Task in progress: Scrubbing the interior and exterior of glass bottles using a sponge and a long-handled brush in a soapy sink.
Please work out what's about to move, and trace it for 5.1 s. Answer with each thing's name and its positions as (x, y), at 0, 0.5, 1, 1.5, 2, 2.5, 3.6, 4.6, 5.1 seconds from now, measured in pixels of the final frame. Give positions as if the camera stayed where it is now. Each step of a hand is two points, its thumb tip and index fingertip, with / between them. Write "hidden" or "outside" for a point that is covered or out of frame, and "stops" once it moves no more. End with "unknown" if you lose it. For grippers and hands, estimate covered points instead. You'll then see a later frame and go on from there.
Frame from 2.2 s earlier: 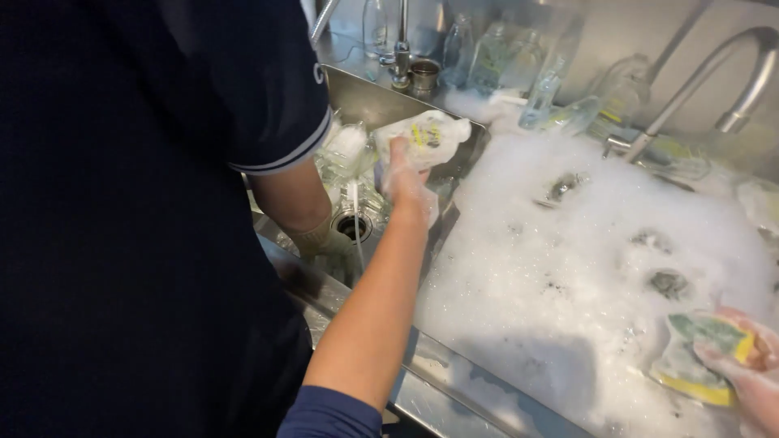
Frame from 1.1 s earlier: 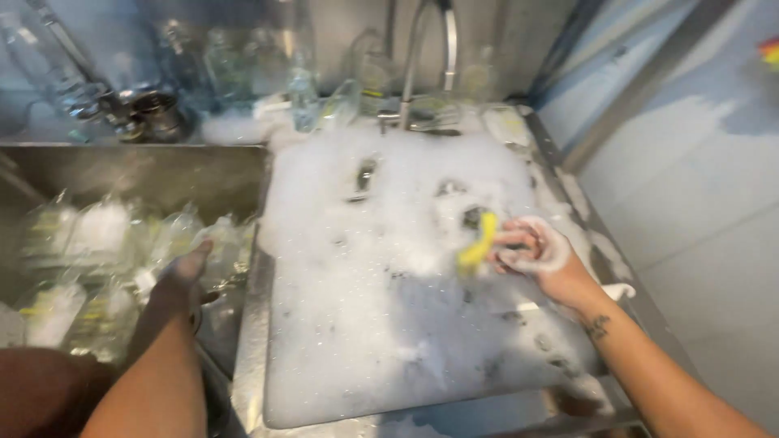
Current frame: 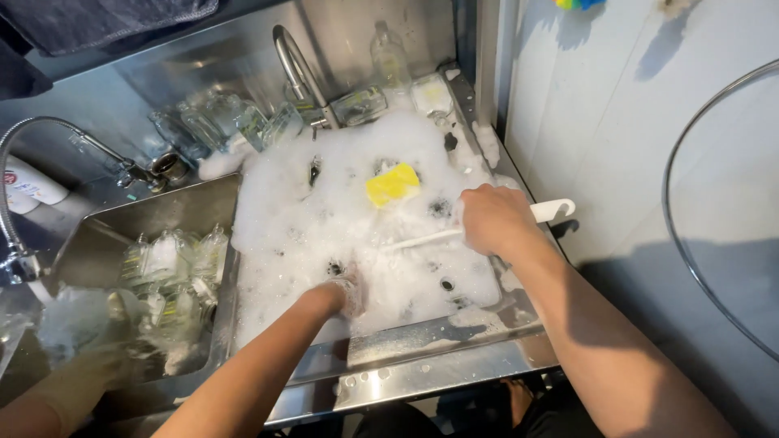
long white bottle brush: (469, 230) (459, 230) (475, 230) (464, 239) (465, 242) (474, 239) (477, 237) (479, 239) (489, 242)
left hand: (363, 312)/(360, 291) (351, 334)/(347, 324) (336, 328)/(339, 316) (288, 329)/(299, 321) (299, 335)/(310, 331) (323, 305)/(317, 309) (296, 353)/(287, 332) (421, 322)/(438, 285) (361, 309)/(363, 304)
right hand: (481, 222)/(473, 224) (473, 231)/(462, 232) (481, 233)/(477, 228) (475, 241)/(471, 239) (473, 250)/(471, 249) (479, 244)/(478, 241) (472, 247)/(474, 249) (474, 248)/(471, 246) (481, 245)/(472, 235)

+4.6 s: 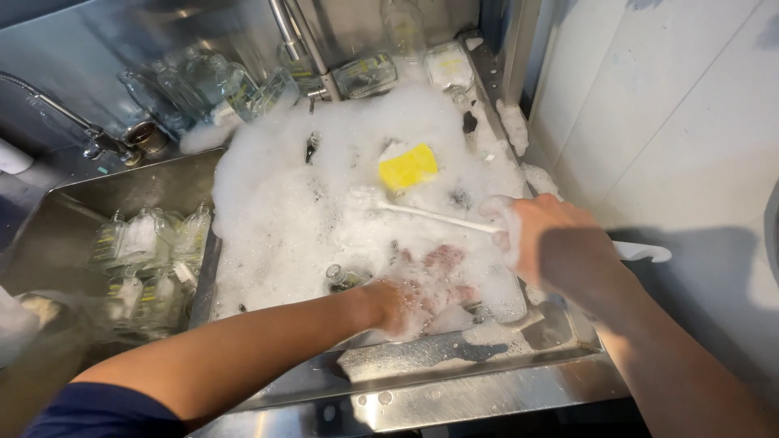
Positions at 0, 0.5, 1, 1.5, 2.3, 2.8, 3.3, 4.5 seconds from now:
long white bottle brush: (509, 231) (521, 236) (512, 230) (511, 228) (513, 232) (514, 233) (513, 234) (465, 213)
clear glass bottle with yellow print: hidden hidden hidden hidden (377, 299) (382, 297) (387, 295) (272, 188)
left hand: (427, 320)/(446, 278) (356, 296)/(358, 291) (447, 310)/(468, 294) (392, 304)/(384, 295) (323, 300)/(315, 293) (318, 300)/(309, 295) (328, 301)/(320, 297) (275, 217)/(255, 202)
right hand: (501, 241)/(494, 239) (510, 239)/(497, 226) (507, 235)/(508, 233) (513, 231)/(496, 221) (512, 235)/(495, 216) (520, 247)/(500, 231) (528, 247)/(499, 233) (465, 223)/(456, 230)

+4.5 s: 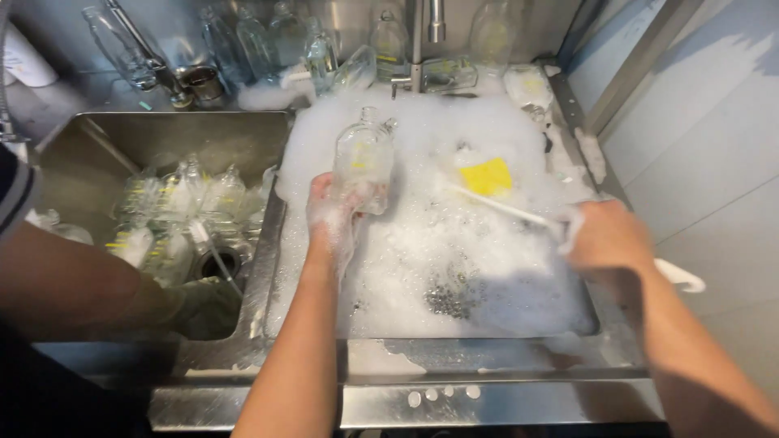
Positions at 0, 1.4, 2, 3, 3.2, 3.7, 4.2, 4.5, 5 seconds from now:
long white bottle brush: (560, 229) (538, 227) (518, 243) (557, 208) (566, 206) (582, 232) (536, 265) (518, 239) (524, 212)
clear glass bottle with yellow print: (363, 164) (335, 168) (336, 165) (355, 183) (351, 182) (370, 202) (373, 229) (380, 215) (368, 208)
left hand: (361, 193)/(339, 175) (300, 162)/(308, 172) (297, 157)/(307, 168) (332, 160)/(307, 173) (328, 160)/(308, 168) (346, 175)/(335, 165) (368, 196)/(355, 185) (378, 197)/(353, 187) (343, 180)/(340, 197)
right hand: (561, 238)/(542, 243) (554, 235)/(545, 235) (551, 254)/(536, 260) (583, 228)/(586, 228) (598, 229)/(603, 229) (615, 246)/(607, 237) (573, 276)/(547, 273) (530, 256)/(510, 252) (472, 232)/(502, 223)

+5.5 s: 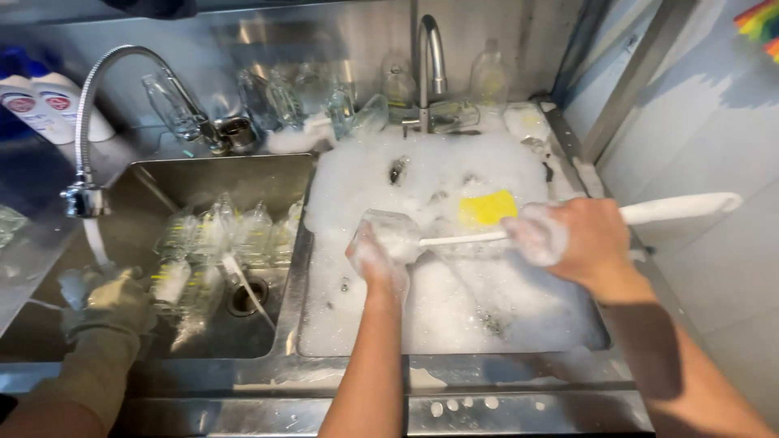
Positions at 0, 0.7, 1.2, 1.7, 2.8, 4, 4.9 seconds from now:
long white bottle brush: (554, 226) (540, 232) (533, 232) (519, 240) (533, 240) (538, 239) (525, 244)
clear glass bottle with yellow print: (389, 236) (396, 223) (379, 232) (396, 232) (409, 237) (402, 245) (402, 245)
left hand: (370, 210)/(360, 225) (379, 202)/(360, 218) (379, 198)/(352, 214) (392, 205)/(365, 216) (364, 200)/(374, 214) (369, 208)/(379, 227) (376, 204)/(370, 222)
right hand: (500, 233)/(529, 234) (473, 246)/(505, 247) (478, 235)/(516, 237) (469, 249)/(501, 247) (477, 238)/(506, 240) (491, 250)/(518, 246) (473, 270)/(498, 262)

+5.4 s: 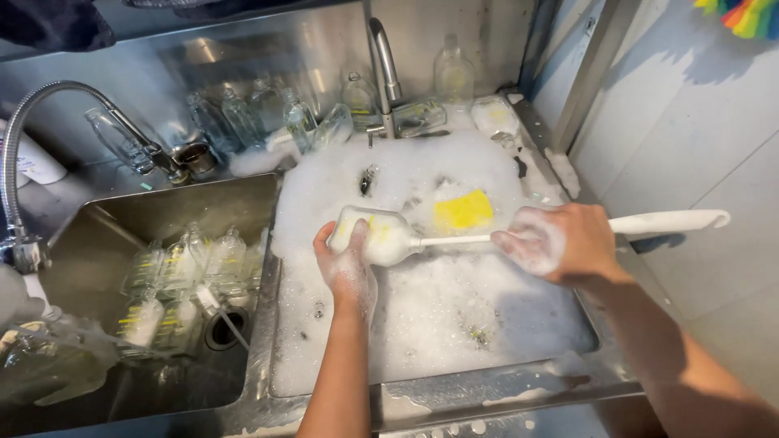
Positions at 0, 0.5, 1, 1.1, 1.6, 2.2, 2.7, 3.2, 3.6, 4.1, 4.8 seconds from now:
long white bottle brush: (542, 232) (502, 248) (492, 260) (489, 250) (496, 249) (537, 235) (510, 255) (533, 242) (507, 257) (505, 258) (530, 251)
clear glass bottle with yellow print: (374, 236) (363, 245) (375, 258) (349, 259) (373, 253) (373, 255) (381, 268) (369, 262) (385, 271) (379, 266) (396, 257)
left hand: (371, 216)/(339, 218) (323, 220)/(321, 229) (308, 232)/(323, 235) (292, 238)/(322, 240) (323, 227)/(344, 245) (332, 231)/(349, 248) (330, 241)/(346, 256) (324, 239)/(344, 256) (337, 234)/(353, 254) (347, 222)/(359, 230) (346, 223)/(363, 219)
right hand: (486, 250)/(511, 239) (464, 266)/(482, 254) (451, 271)/(458, 261) (461, 264)/(468, 251) (471, 253)/(487, 241) (505, 236)/(526, 239) (473, 278)/(487, 259) (497, 272)/(512, 248) (471, 288)/(491, 268) (467, 277)/(477, 273) (475, 258)/(482, 255)

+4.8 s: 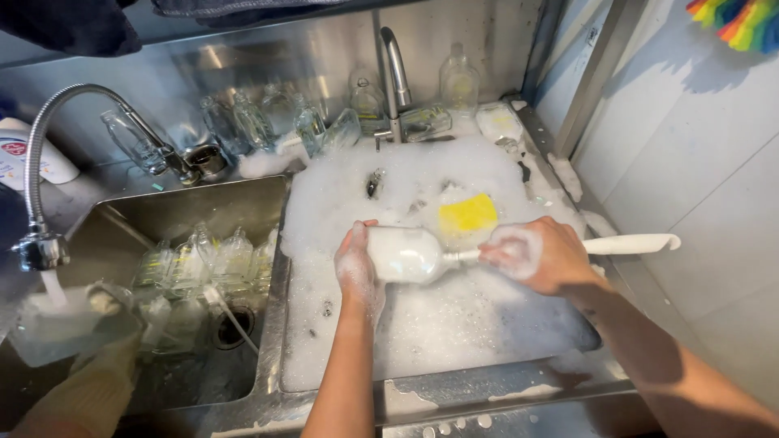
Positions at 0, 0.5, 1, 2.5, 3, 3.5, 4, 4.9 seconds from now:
long white bottle brush: (536, 251) (523, 254) (543, 243) (511, 253) (516, 250) (528, 244) (518, 251) (538, 260)
clear glass bottle with yellow print: (405, 255) (400, 254) (391, 253) (389, 255) (387, 241) (365, 236) (373, 234) (410, 257)
left hand: (357, 222)/(374, 218) (365, 221)/(369, 228) (352, 223)/(360, 236) (374, 215)/(353, 232) (368, 216)/(344, 229) (363, 212)/(339, 222) (368, 213)/(344, 223) (401, 230)/(379, 236)
right hand: (482, 257)/(488, 255) (476, 268)/(485, 265) (498, 263)/(505, 251) (468, 271)/(480, 258) (461, 273)/(475, 260) (491, 257)/(504, 247) (485, 266)/(507, 253) (483, 255)/(519, 262)

